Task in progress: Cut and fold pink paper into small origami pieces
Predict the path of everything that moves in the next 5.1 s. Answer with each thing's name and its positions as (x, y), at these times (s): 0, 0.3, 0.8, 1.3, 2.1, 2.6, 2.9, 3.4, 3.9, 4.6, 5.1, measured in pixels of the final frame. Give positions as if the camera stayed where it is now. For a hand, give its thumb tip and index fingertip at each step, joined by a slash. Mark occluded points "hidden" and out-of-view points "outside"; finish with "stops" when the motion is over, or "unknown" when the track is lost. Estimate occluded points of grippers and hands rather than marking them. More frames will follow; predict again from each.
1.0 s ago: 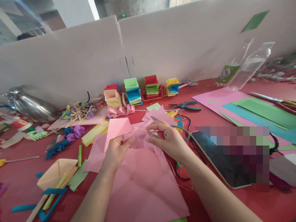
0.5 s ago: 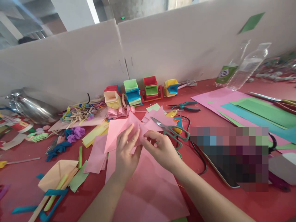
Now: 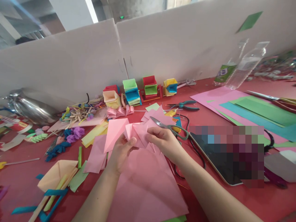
small folded pink paper: (138, 134) (134, 137) (143, 145) (143, 144) (142, 144) (140, 142) (140, 142) (141, 142) (140, 142) (141, 145) (144, 145)
left hand: (135, 136)/(137, 129) (137, 140)/(132, 128) (135, 142)/(132, 144) (135, 142)/(132, 146) (134, 138)/(131, 147) (131, 137)/(130, 141) (131, 137)/(130, 137) (132, 139)/(131, 138) (133, 138)/(133, 138) (134, 139)/(134, 144) (136, 139)/(136, 143)
right hand: (147, 135)/(154, 141) (148, 141)/(144, 143) (146, 134)/(141, 130) (146, 132)/(144, 135) (147, 131)/(147, 139) (148, 132)/(145, 134) (147, 133)/(146, 134) (147, 133)/(150, 135) (147, 134)/(147, 135) (143, 139)/(144, 140) (143, 136)/(145, 140)

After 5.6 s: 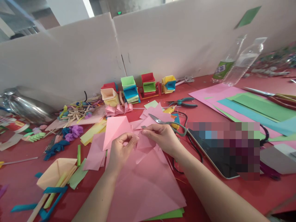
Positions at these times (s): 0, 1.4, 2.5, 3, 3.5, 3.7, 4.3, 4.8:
right hand: (141, 131)/(142, 135) (141, 132)/(142, 136) (144, 128)/(143, 132) (143, 129)/(144, 133) (144, 129)/(145, 133) (142, 130)/(144, 135) (142, 130)/(148, 140) (141, 132)/(147, 141)

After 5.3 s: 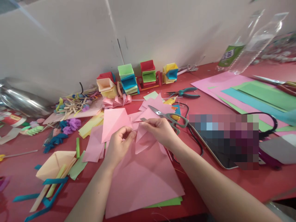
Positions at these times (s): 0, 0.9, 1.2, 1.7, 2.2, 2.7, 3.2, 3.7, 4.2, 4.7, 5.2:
small folded pink paper: (144, 138) (143, 136) (143, 136) (143, 136) (142, 132) (141, 133) (139, 134) (141, 134) (139, 134) (137, 133) (136, 134)
left hand: (136, 132)/(134, 136) (140, 136)/(135, 132) (141, 137)/(131, 144) (141, 137)/(135, 142) (140, 135)/(141, 132) (140, 135)/(140, 130) (139, 135)/(137, 139) (136, 135)/(133, 140) (138, 134)/(136, 136) (136, 133)/(135, 132) (136, 133)/(134, 134)
right hand: (142, 122)/(143, 131) (142, 123)/(145, 131) (142, 123)/(147, 132) (142, 123)/(143, 130) (142, 130)/(140, 123) (143, 125)/(143, 122) (139, 131)/(138, 128) (142, 128)/(140, 124) (141, 126)/(143, 124) (140, 125)/(143, 127) (137, 131)/(138, 130)

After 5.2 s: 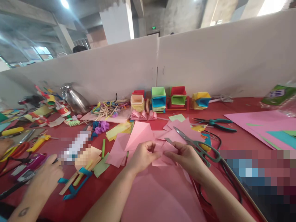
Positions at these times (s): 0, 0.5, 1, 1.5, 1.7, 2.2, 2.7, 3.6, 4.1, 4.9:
small folded pink paper: (162, 154) (162, 159) (164, 156) (166, 156) (166, 157) (166, 157) (167, 158) (167, 156) stops
left hand: (162, 153)/(159, 153) (159, 148)/(157, 153) (159, 147)/(158, 153) (159, 149)/(156, 156) (160, 151)/(157, 157) (159, 150)/(157, 156) (160, 152)/(158, 157) (162, 155)/(159, 158) (162, 158)/(156, 160) (163, 157)/(157, 161)
right hand: (164, 151)/(164, 150) (164, 150)/(173, 160) (169, 144)/(170, 155) (170, 143)/(171, 155) (170, 143)/(174, 156) (169, 145)/(173, 156) (170, 143)/(173, 155) (170, 143)/(171, 152) (169, 143)/(172, 154) (163, 155)/(163, 148)

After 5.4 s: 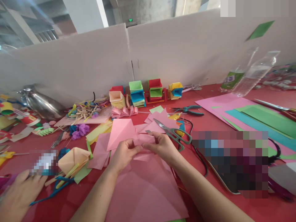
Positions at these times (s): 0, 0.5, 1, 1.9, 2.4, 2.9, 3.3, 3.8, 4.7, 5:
small folded pink paper: (144, 146) (143, 150) (142, 150) (142, 149) (143, 147) (143, 147) (142, 146) (146, 149) (146, 151) (146, 152)
right hand: (143, 144)/(143, 141) (143, 142)/(148, 146) (146, 139)/(155, 152) (143, 141)/(151, 148) (146, 140)/(153, 145) (149, 135)/(153, 145) (151, 134)/(154, 139) (147, 139)/(151, 144) (148, 135)/(153, 146) (146, 139)/(150, 147)

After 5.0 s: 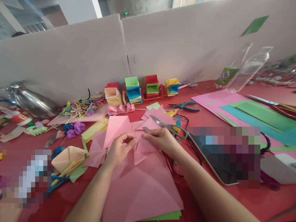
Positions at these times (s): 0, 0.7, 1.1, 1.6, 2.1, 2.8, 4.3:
small folded pink paper: (143, 148) (144, 147) (145, 146) (145, 146) (144, 144) (144, 143) (143, 139)
left hand: (137, 140)/(136, 140) (136, 141)/(135, 145) (138, 142)/(136, 146) (139, 143)/(135, 145) (138, 141)/(136, 144) (138, 141)/(136, 147) (143, 144)/(143, 141)
right hand: (142, 135)/(147, 143) (144, 133)/(146, 139) (146, 130)/(146, 138) (145, 131)/(146, 138) (146, 130)/(145, 136) (146, 128)/(148, 137) (142, 139)/(140, 136)

